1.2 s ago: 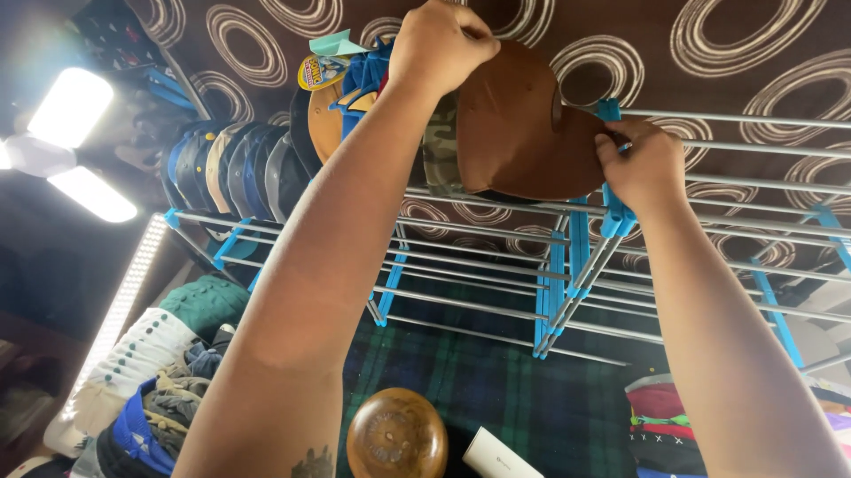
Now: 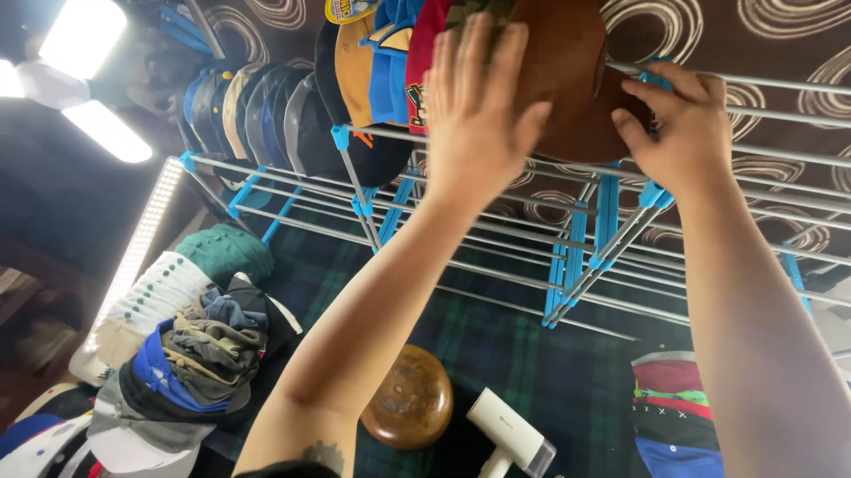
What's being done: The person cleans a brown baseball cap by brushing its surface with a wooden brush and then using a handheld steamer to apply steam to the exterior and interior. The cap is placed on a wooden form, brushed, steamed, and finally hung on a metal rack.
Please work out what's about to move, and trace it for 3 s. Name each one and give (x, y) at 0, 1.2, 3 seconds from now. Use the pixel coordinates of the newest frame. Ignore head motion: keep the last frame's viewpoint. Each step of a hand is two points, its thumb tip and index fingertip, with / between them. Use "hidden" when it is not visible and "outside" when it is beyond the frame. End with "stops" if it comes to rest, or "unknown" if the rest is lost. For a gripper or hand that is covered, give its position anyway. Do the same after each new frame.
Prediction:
brown baseball cap: (565, 82) (553, 76) (533, 55)
stack of assorted colorful caps: (383, 69) (412, 67) (424, 53)
left hand: (543, 103)/(514, 26) (313, 13)/(351, 20) outside/(411, 3)
right hand: (617, 115)/(627, 84) (572, 57)/(614, 23) (532, 30)/outside

